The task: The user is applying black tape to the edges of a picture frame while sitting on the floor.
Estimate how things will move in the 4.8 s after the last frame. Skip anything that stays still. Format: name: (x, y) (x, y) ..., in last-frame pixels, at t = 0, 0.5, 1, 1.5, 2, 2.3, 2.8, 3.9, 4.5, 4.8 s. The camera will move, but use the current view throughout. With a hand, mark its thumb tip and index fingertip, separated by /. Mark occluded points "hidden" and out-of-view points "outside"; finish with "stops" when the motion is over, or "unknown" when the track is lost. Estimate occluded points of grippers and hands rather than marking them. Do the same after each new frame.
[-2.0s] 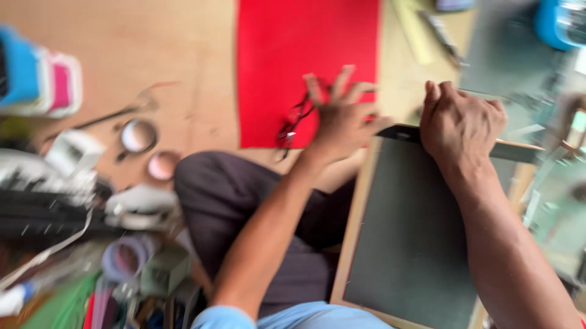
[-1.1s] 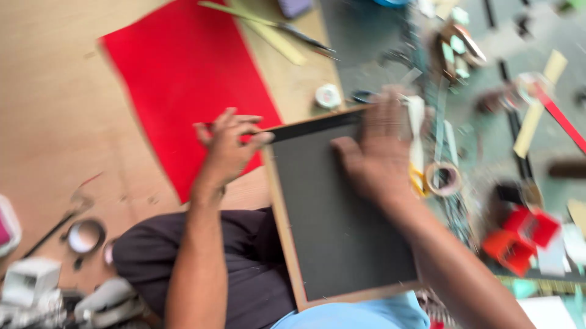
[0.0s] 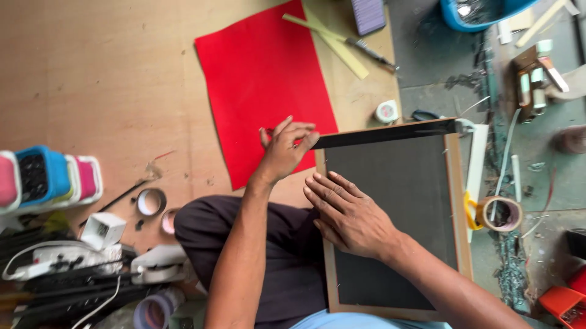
wooden picture frame with dark backing: (392, 219) (391, 219) (394, 204) (399, 204) (391, 210) (385, 212) (385, 217) stops
yellow-handled scissors: (471, 206) (471, 206) (471, 206) (471, 206) (465, 189) (461, 190) (516, 205) (308, 195) (515, 177) (474, 222)
brown tape roll: (501, 214) (501, 214) (521, 220) (540, 226) (533, 256) stops
crumpled black tape scrap: (294, 148) (291, 137) (284, 172) (298, 166) (283, 178) (274, 180) (287, 141) (288, 136) (225, 197) (220, 195)
left hand: (315, 134)/(315, 139) (316, 134)/(310, 144) (312, 130)/(309, 138) (313, 131)/(308, 143) (304, 132)/(298, 142) (305, 130)/(297, 144) (304, 131)/(298, 144) (283, 125)/(282, 143) (225, 205)/(204, 192) (212, 194)/(208, 195)
right hand: (315, 223)/(306, 187) (354, 172)/(387, 121) (503, 158)/(524, 135) (515, 233)/(520, 237) (457, 218)/(475, 206) (450, 215)/(470, 208) (507, 220)/(496, 204) (315, 219)/(309, 223) (507, 192)/(518, 184) (479, 219)/(488, 210)

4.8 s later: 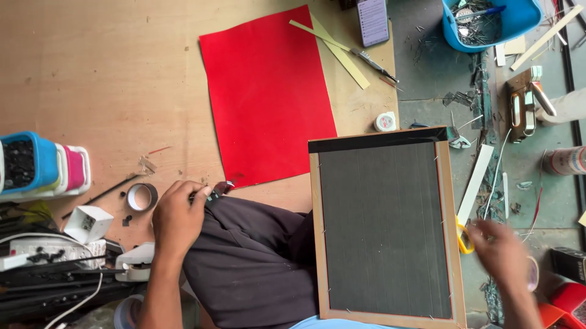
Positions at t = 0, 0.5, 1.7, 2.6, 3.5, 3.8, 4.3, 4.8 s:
yellow-handled scissors: (462, 232) (463, 231) (463, 231) (463, 231) (463, 231) (463, 231) (459, 208) (463, 226)
black tape roll: (449, 133) (449, 133) (449, 133) (449, 133) (449, 133) (449, 133) (441, 135) (500, 115)
crumpled black tape scrap: (217, 190) (339, 214) (296, 224) (382, 248) hidden hidden hidden hidden
left hand: (209, 189)/(205, 189) (319, 220)/(341, 216) (276, 202)/(291, 214) (328, 219)/(359, 206) (426, 193)/(446, 152) (453, 95)/(430, 85) (433, 135)/(430, 139) (471, 120)/(483, 112)
right hand: (468, 229)/(476, 220) (331, 231)/(328, 199) (310, 292)/(305, 264) (386, 222)/(388, 217) (457, 232)/(465, 218) (517, 226)/(527, 217) (436, 247)/(454, 232) (458, 264)/(452, 255)

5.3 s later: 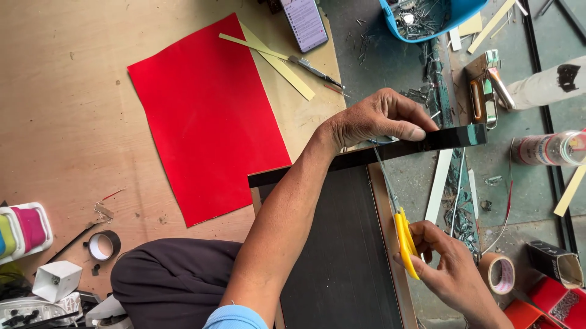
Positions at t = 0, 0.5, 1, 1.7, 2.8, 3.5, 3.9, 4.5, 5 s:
wooden picture frame with dark backing: (330, 260) (330, 260) (330, 260) (327, 275) (325, 275) (325, 275) (328, 261) (330, 257) (333, 256)
yellow-handled scissors: (399, 218) (413, 216) (411, 253) stops
black tape roll: (455, 137) (442, 79) (285, 99) (295, 203) (358, 266) (472, 195) (469, 165) (461, 164) (448, 167)
left hand: (420, 140)/(432, 131) (409, 100)/(422, 91) (260, 127)/(263, 108) (261, 232)/(264, 219) (335, 319)/(317, 246) (246, 211)/(245, 211) (254, 176)/(251, 178) (259, 173)/(256, 177) (262, 172)/(257, 178)
right hand: (400, 257)/(405, 241) (406, 248)/(407, 237) (412, 213)/(422, 185) (378, 193)/(387, 166) (357, 308)/(377, 296) (460, 217)/(480, 193) (449, 164)/(469, 162) (434, 168)/(457, 169) (429, 162)/(449, 166)

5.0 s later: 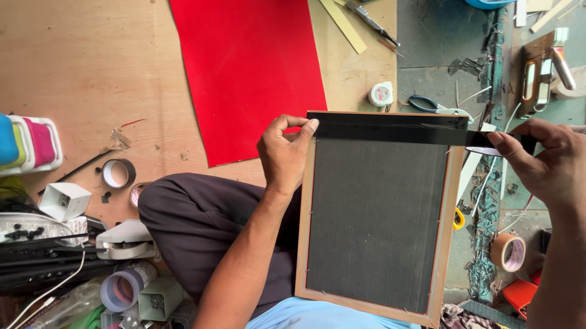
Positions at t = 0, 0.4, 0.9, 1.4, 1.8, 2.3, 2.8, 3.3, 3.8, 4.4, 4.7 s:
wooden picture frame with dark backing: (380, 215) (378, 215) (380, 215) (370, 216) (367, 219) (361, 220) (376, 228) (381, 214) (376, 209) stops
yellow-handled scissors: (459, 218) (459, 218) (459, 218) (459, 218) (459, 218) (459, 218) (459, 218) (459, 218) (459, 218) (447, 206) (458, 225)
black tape roll: (504, 144) (499, 142) (487, 142) hidden hidden hidden hidden hidden (468, 140) (468, 132) (507, 130)
left hand: (316, 121)/(307, 127) (315, 123)/(306, 125) (292, 122)/(308, 106) (277, 117)/(314, 105) (266, 118)/(311, 107) (298, 133)/(308, 112) (298, 121)/(311, 116) (317, 123)/(310, 116) (313, 104)/(308, 114) (481, 131)/(455, 116) (498, 130)/(497, 129)
right hand: (491, 136)/(509, 142) (490, 138)/(502, 150) (484, 140)/(487, 139) (356, 180)/(411, 126) (291, 191)/(310, 127) (306, 239)/(300, 195) (305, 194)/(313, 142) (401, 168)/(452, 118) (429, 214)/(465, 175) (440, 229)/(459, 218) (457, 250)/(452, 241)

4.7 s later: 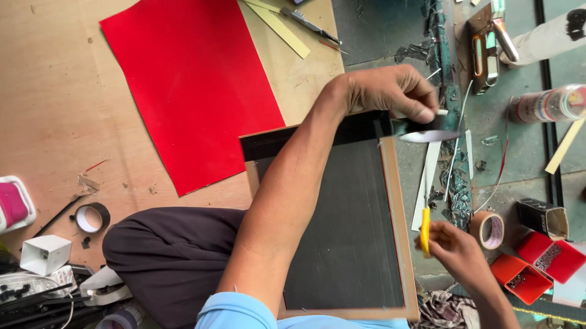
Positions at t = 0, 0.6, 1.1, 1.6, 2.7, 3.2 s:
wooden picture frame with dark backing: (331, 221) (331, 221) (331, 221) (328, 220) (354, 251) (347, 248)
yellow-handled scissors: (426, 215) (408, 208) (407, 200) (409, 234) hidden hidden
black tape roll: (428, 128) (450, 125) (466, 55) (436, 42) (237, 143) (229, 179)
left hand: (424, 127)/(426, 124) (436, 123)/(445, 117) (446, 76)/(454, 67) (425, 63)/(431, 50) (244, 156)/(256, 163) (227, 195)/(244, 199)
right hand: (426, 242)/(423, 232) (407, 250)/(407, 232) (409, 223)/(412, 208) (385, 153)/(392, 120) (485, 158)/(463, 167) (265, 203)/(271, 161)

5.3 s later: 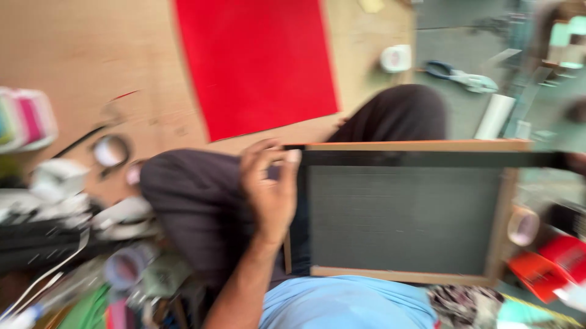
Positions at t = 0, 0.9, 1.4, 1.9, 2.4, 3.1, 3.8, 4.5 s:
black tape roll: hidden outside (549, 137) (496, 134) stops
left hand: (294, 155)/(286, 158) (294, 149)/(289, 154) (293, 149)/(287, 153) (297, 150)/(289, 156) (300, 149)/(291, 156) (294, 148)/(287, 154) (245, 146)/(252, 125) (294, 153)/(301, 145)

